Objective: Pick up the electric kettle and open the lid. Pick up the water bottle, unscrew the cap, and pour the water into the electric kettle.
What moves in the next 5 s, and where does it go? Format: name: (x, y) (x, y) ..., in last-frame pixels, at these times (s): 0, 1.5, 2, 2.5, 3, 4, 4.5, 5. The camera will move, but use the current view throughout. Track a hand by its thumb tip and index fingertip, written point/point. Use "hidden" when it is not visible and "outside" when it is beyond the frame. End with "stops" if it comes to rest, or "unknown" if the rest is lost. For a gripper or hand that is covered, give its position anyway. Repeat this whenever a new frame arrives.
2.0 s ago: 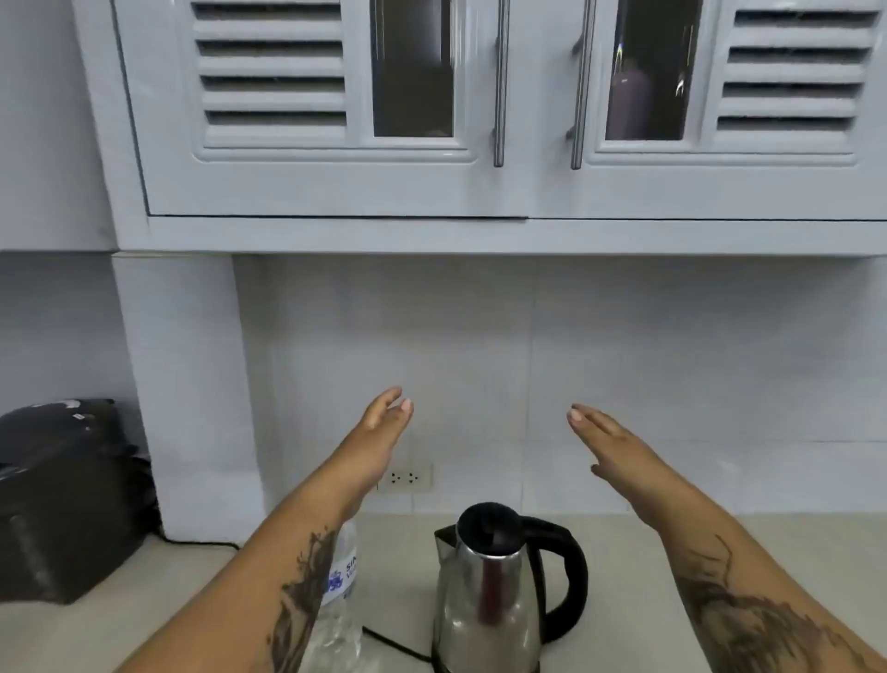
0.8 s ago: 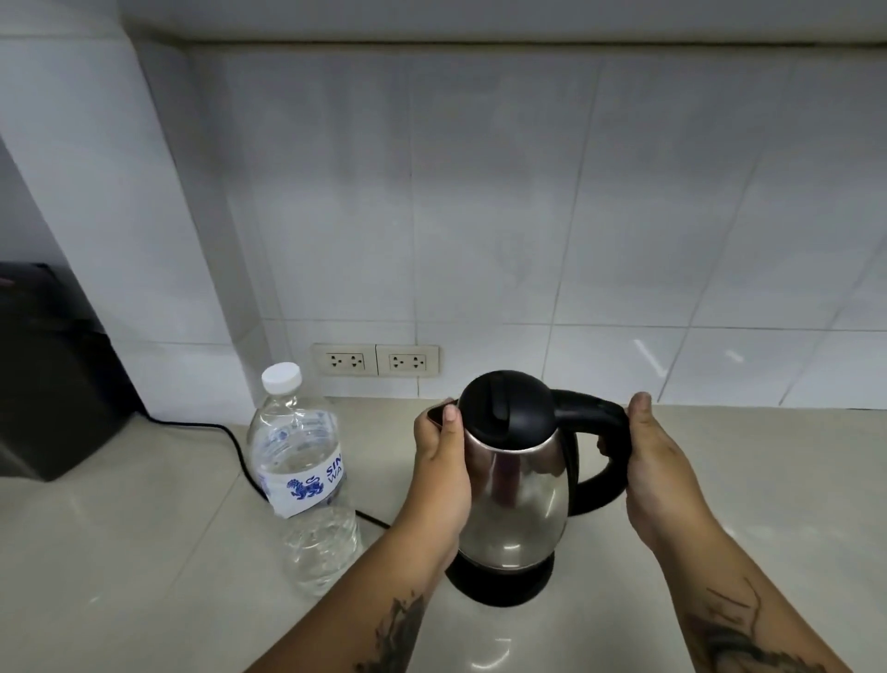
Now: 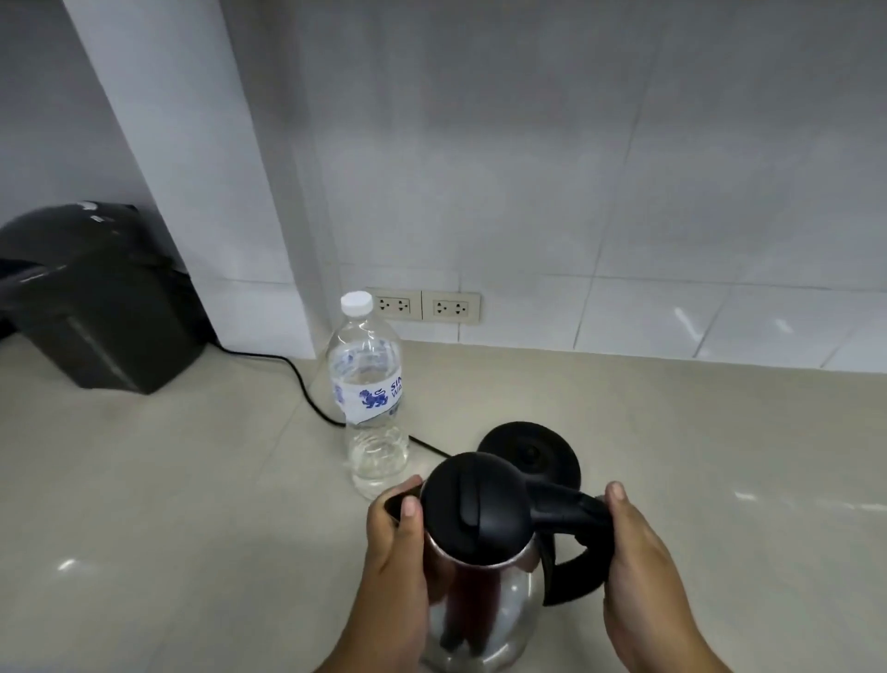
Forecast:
clear plastic water bottle: (370, 398) (370, 398) (370, 398) (364, 392) (321, 403) (272, 476) (257, 467) (258, 458)
white bottle cap: (356, 303) (356, 303) (356, 303) (351, 300) (328, 297) (609, 438) stops
left hand: (407, 494)/(422, 473) (407, 495)/(433, 485) (350, 449)/(320, 431) (406, 440)/(359, 389) (348, 460)/(315, 391) (244, 538)/(282, 438) (204, 546)/(255, 436) (194, 524)/(259, 419)
right hand: (608, 480)/(573, 495) (641, 481)/(609, 448) (653, 268)/(619, 261) (333, 309)/(360, 296) (321, 311)/(315, 299) (604, 456)/(581, 420) (609, 459)/(588, 413) (611, 461)/(591, 415)

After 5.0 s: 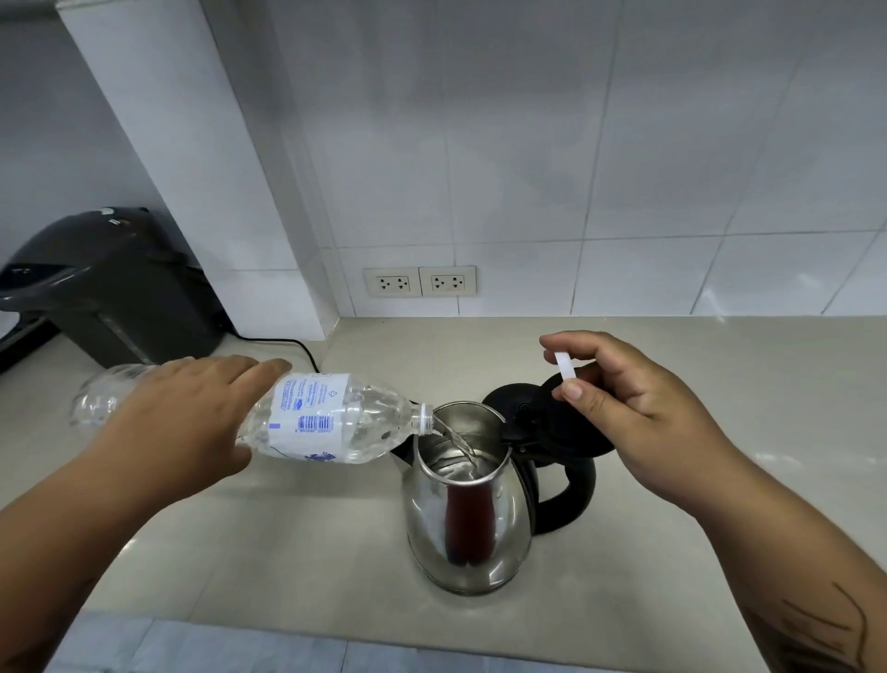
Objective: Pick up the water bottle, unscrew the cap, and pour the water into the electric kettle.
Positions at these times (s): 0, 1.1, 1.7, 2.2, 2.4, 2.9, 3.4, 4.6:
clear plastic water bottle: (270, 415) (277, 406) (280, 403) (281, 401) (279, 401) (279, 399) (280, 402) (298, 408)
white bottle cap: (565, 366) (568, 368) (569, 367) (570, 368) (570, 368) (571, 369) (568, 369) (394, 323)
left hand: (219, 469)/(267, 380) (231, 459)/(277, 371) (231, 457)/(278, 369) (231, 457)/(280, 367) (231, 461)/(281, 366) (231, 457)/(283, 363) (231, 460)/(281, 364) (310, 463)/(327, 376)
right hand: (564, 386)/(542, 346) (565, 387)/(546, 348) (566, 386)/(545, 346) (567, 390)/(548, 348) (567, 389)/(548, 349) (567, 390)/(548, 348) (565, 388)/(545, 346) (391, 304)/(429, 338)

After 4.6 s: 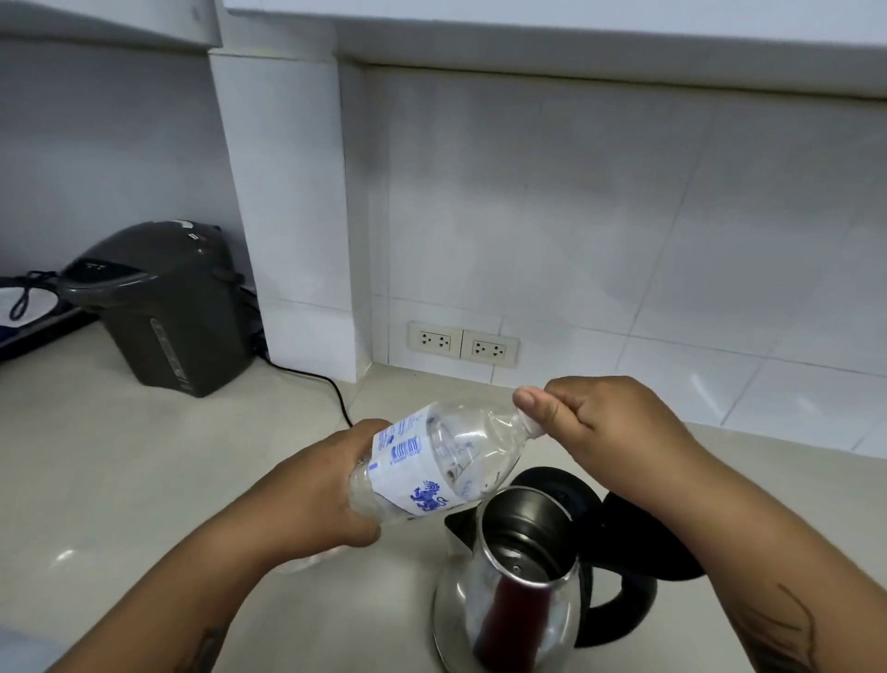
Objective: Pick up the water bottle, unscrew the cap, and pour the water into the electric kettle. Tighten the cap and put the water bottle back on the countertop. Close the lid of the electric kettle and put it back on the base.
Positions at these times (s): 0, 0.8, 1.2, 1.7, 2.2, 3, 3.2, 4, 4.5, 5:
steel electric kettle with black lid and handle: (516, 594) (516, 594) (516, 594) (516, 594) (516, 594) (516, 604) (515, 603) (510, 603) (512, 594) (533, 572)
clear plastic water bottle: (395, 477) (400, 412) stops
white bottle cap: (534, 418) (459, 319) (395, 314) (400, 333) stops
left hand: (376, 532)/(406, 440) (412, 476)/(394, 401) (416, 456)/(402, 403) (415, 482)/(374, 426) (417, 493)/(422, 512) (464, 510)/(491, 512) (459, 505)/(491, 509) (459, 505)/(480, 536) (478, 508)/(492, 504) (477, 476)/(507, 475)
right hand: (522, 394)/(527, 426) (454, 351)/(467, 334) (393, 396)/(406, 372) (416, 412)/(444, 383) (570, 368)/(561, 361) (671, 495)/(647, 486) (585, 458)/(575, 435) (480, 497)/(509, 455) (640, 504)/(602, 552) (682, 486)/(631, 544)

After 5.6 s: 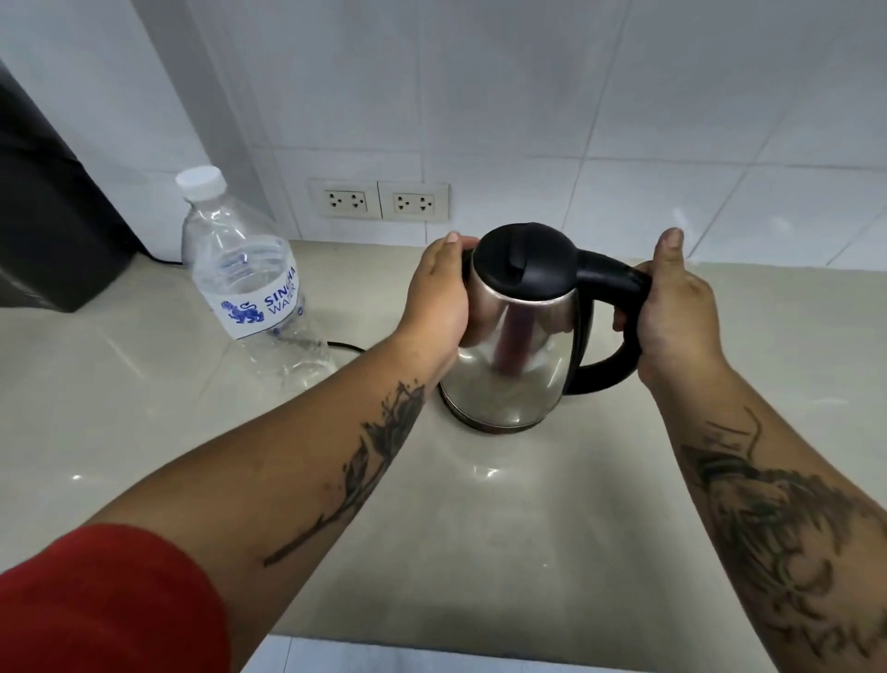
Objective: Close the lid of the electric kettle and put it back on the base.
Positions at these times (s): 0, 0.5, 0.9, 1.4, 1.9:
left hand: (447, 238)/(482, 244) (456, 240)/(486, 246) (454, 245)/(484, 249) (456, 247)/(488, 248) (459, 252)/(487, 252)
right hand: (674, 228)/(617, 285) (658, 233)/(608, 285) (653, 254)/(607, 282) (630, 327)/(631, 271) (632, 333)/(631, 275)

